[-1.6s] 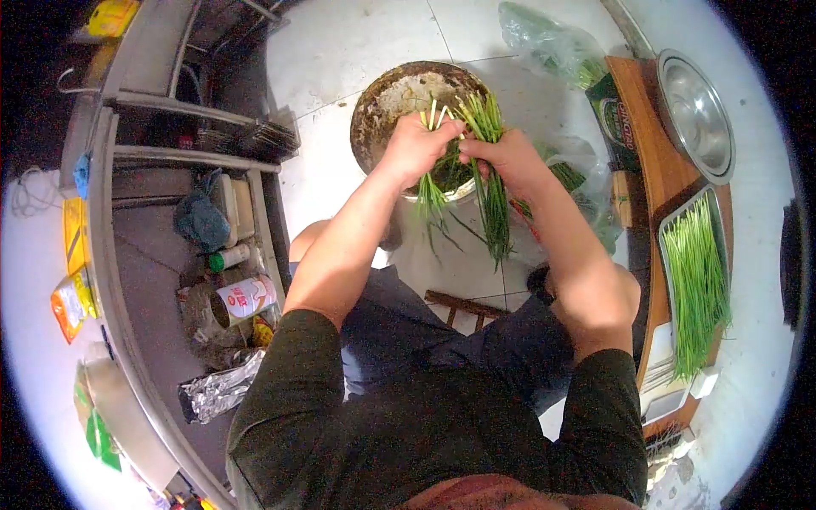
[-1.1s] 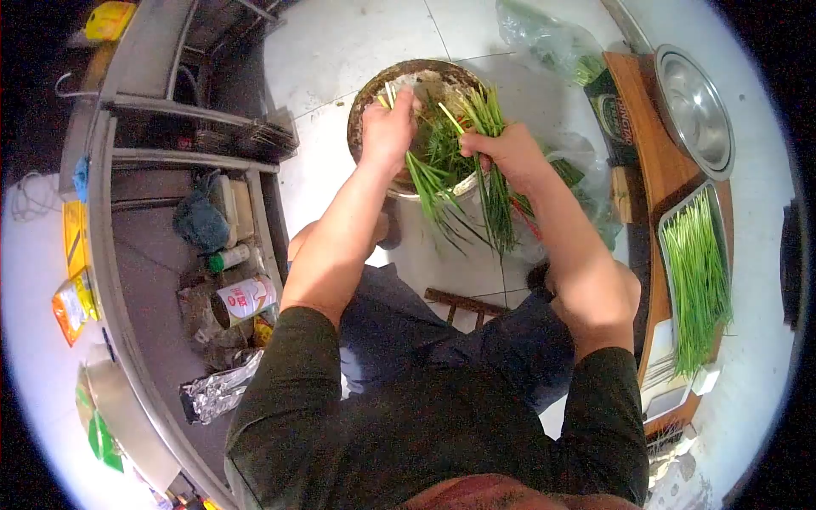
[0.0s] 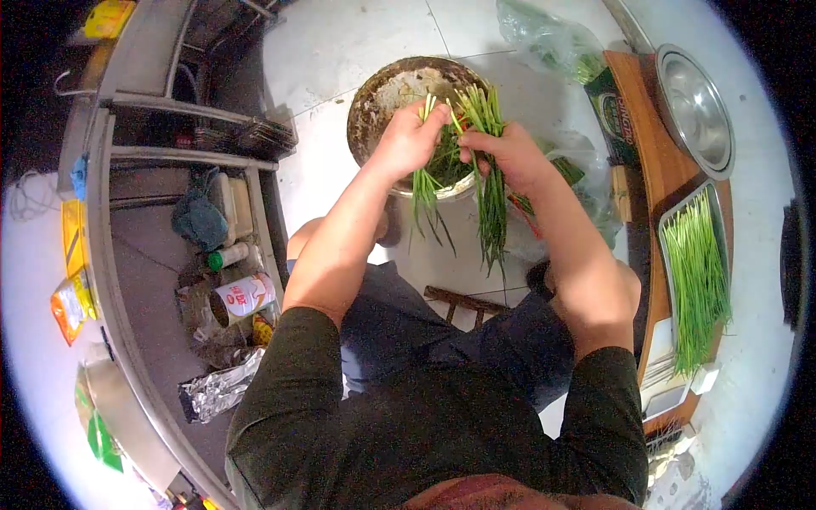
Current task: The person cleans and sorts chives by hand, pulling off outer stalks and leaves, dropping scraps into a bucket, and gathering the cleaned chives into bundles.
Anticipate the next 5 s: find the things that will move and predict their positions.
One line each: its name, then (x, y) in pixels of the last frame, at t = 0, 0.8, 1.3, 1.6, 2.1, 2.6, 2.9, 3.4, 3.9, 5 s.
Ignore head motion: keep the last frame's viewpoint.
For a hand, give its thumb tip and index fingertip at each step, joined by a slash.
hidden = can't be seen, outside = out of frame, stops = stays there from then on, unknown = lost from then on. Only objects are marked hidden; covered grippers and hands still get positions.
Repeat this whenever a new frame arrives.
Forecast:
left hand: (444, 109)/(444, 123) (434, 101)/(435, 115) (428, 99)/(434, 106) (438, 111)/(434, 118) (440, 117)/(439, 116) (438, 109)/(438, 115) (454, 115)/(456, 121) (429, 97)/(436, 115) (402, 83)/(411, 102) (444, 107)/(443, 119)
right hand: (463, 138)/(462, 141) (464, 134)/(463, 139) (467, 131)/(466, 137) (470, 129)/(469, 137) (475, 125)/(473, 131) (469, 130)/(470, 133) (463, 137)/(463, 140) (464, 137)/(463, 141) (461, 140)/(460, 144) (465, 131)/(458, 127)

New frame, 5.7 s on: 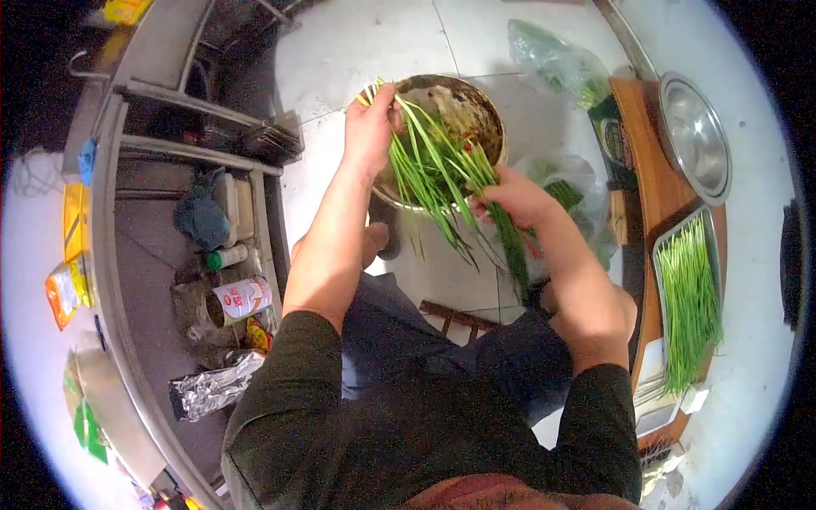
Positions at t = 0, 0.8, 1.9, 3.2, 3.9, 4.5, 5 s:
large bunch of green chives: (498, 214) (489, 177) (494, 193) (497, 195) (501, 197) (505, 214) (500, 203)
small bunch of white-stemmed chives: (413, 158) (431, 172) (417, 176) (421, 179) (440, 181) (434, 188) (430, 173)
left hand: (390, 86)/(397, 103) (444, 108)/(443, 119) (445, 126)/(436, 120) (438, 116)/(439, 128) (448, 117)/(462, 129) (438, 123)/(443, 136) (429, 109)/(432, 126)
right hand: (484, 198)/(474, 186) (467, 158)/(472, 154) (473, 158)/(473, 163) (481, 152)/(473, 154) (478, 159)/(479, 156) (481, 184)/(485, 181) (476, 181)/(482, 180)

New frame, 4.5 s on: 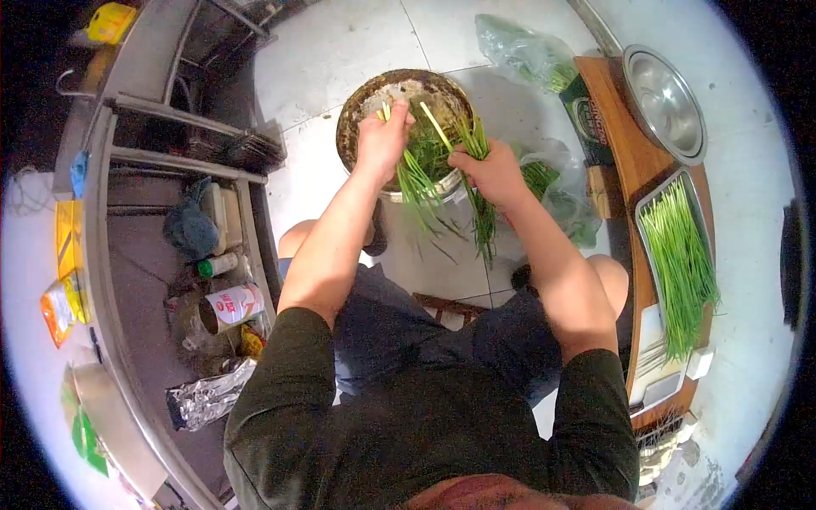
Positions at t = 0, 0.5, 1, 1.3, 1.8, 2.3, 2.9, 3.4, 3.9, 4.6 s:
large bunch of green chives: (479, 185) (474, 175) (476, 173) (479, 175) (474, 178) (449, 182) (457, 179) (456, 182) (549, 141) (690, 261)
small bunch of white-stemmed chives: (409, 168) (405, 153) (411, 161) (406, 162) (412, 162) (432, 173) (439, 163) (443, 166) (542, 124) (684, 255)
left hand: (408, 106)/(414, 119) (399, 95)/(403, 111) (427, 116)/(427, 123) (420, 113)/(423, 122) (395, 96)/(413, 108) (408, 102)/(427, 112) (385, 90)/(399, 103) (402, 96)/(407, 108) (394, 95)/(391, 103) (417, 121)/(404, 108)
right hand: (453, 159)/(457, 157) (448, 156)/(454, 156) (450, 152)/(456, 151) (449, 155)/(453, 151) (451, 144)/(453, 144) (423, 162)/(429, 160) (432, 165)/(440, 159) (433, 168)/(440, 162) (542, 109)/(540, 104) (678, 247)/(687, 240)

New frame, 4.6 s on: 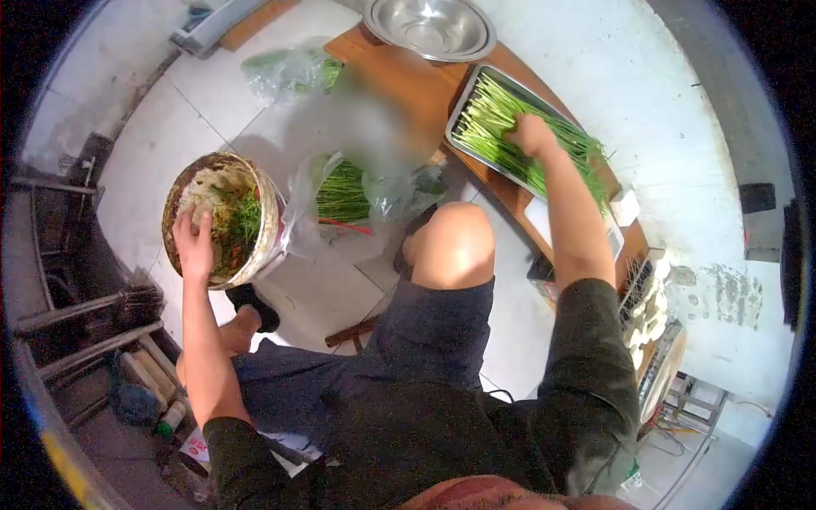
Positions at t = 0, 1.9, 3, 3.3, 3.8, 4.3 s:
large bunch of green chives: (535, 138) hidden hidden outside (673, 502) (649, 489)

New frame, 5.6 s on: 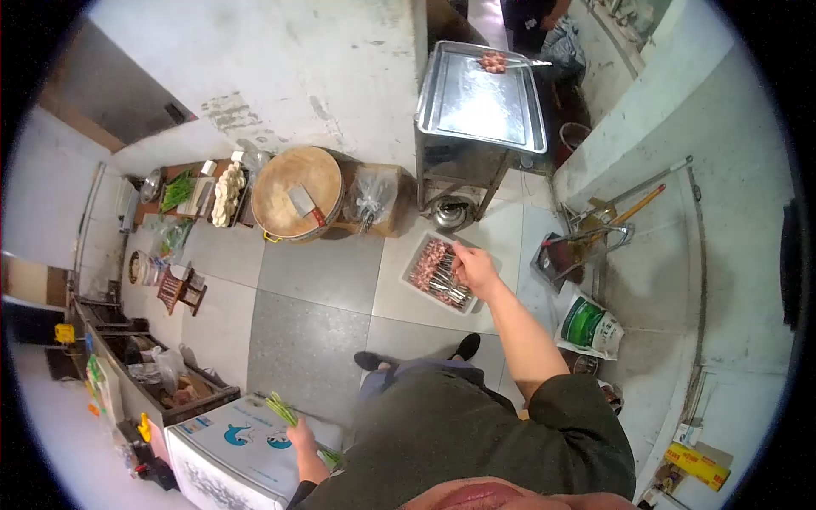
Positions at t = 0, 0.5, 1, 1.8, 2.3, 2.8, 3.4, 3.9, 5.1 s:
large bunch of green chives: (301, 431) (191, 352) (125, 290) (117, 193) (105, 237) (125, 239) (133, 254) (126, 269) (117, 277)
left hand: (303, 419)/(302, 421) (189, 340)/(191, 346) (119, 280)/(124, 284) (94, 282)/(97, 282) (104, 235)/(109, 236) (120, 264)/(121, 263) (130, 260)/(131, 260) (126, 266)/(127, 268) (113, 272)/(114, 272)
right hand: (454, 252)/(452, 265) (413, 344)/(415, 352) (132, 270)/(134, 268) (112, 185)/(113, 188) (103, 236)/(106, 237) (125, 238)/(126, 238) (132, 256)/(134, 257) (133, 252)/(135, 248) (136, 296)/(139, 293)

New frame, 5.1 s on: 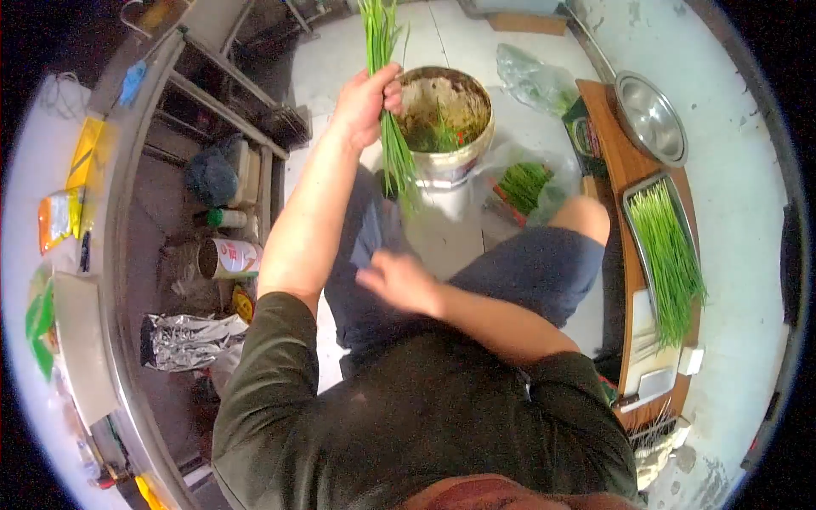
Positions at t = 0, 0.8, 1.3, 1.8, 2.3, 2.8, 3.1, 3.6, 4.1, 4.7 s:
large bunch of green chives: (385, 102) (477, 92) (488, 110) (492, 107) (481, 111) (482, 112) (494, 130) (490, 109) (492, 102) (493, 103)
a few chive stalks: hidden hidden (467, 82) (461, 86) (467, 82) (458, 85) (455, 130) hidden hidden hidden
left hand: (395, 66)/(399, 73) (483, 126)/(473, 113) (460, 69)/(466, 75) (446, 62)/(451, 64) (455, 70)/(456, 72) (439, 57)/(440, 61) (421, 72)/(426, 75) (461, 82)/(463, 87) (459, 95)/(463, 94) (455, 87)/(459, 79)
right hand: (362, 276)/(381, 272) (466, 84)/(478, 82) (478, 95)/(473, 95) (487, 90)/(483, 91) (475, 92)/(471, 97) (484, 91)/(477, 93) (502, 74)/(505, 80) (470, 95)/(474, 95) (474, 91)/(479, 92) (476, 89)/(478, 89)

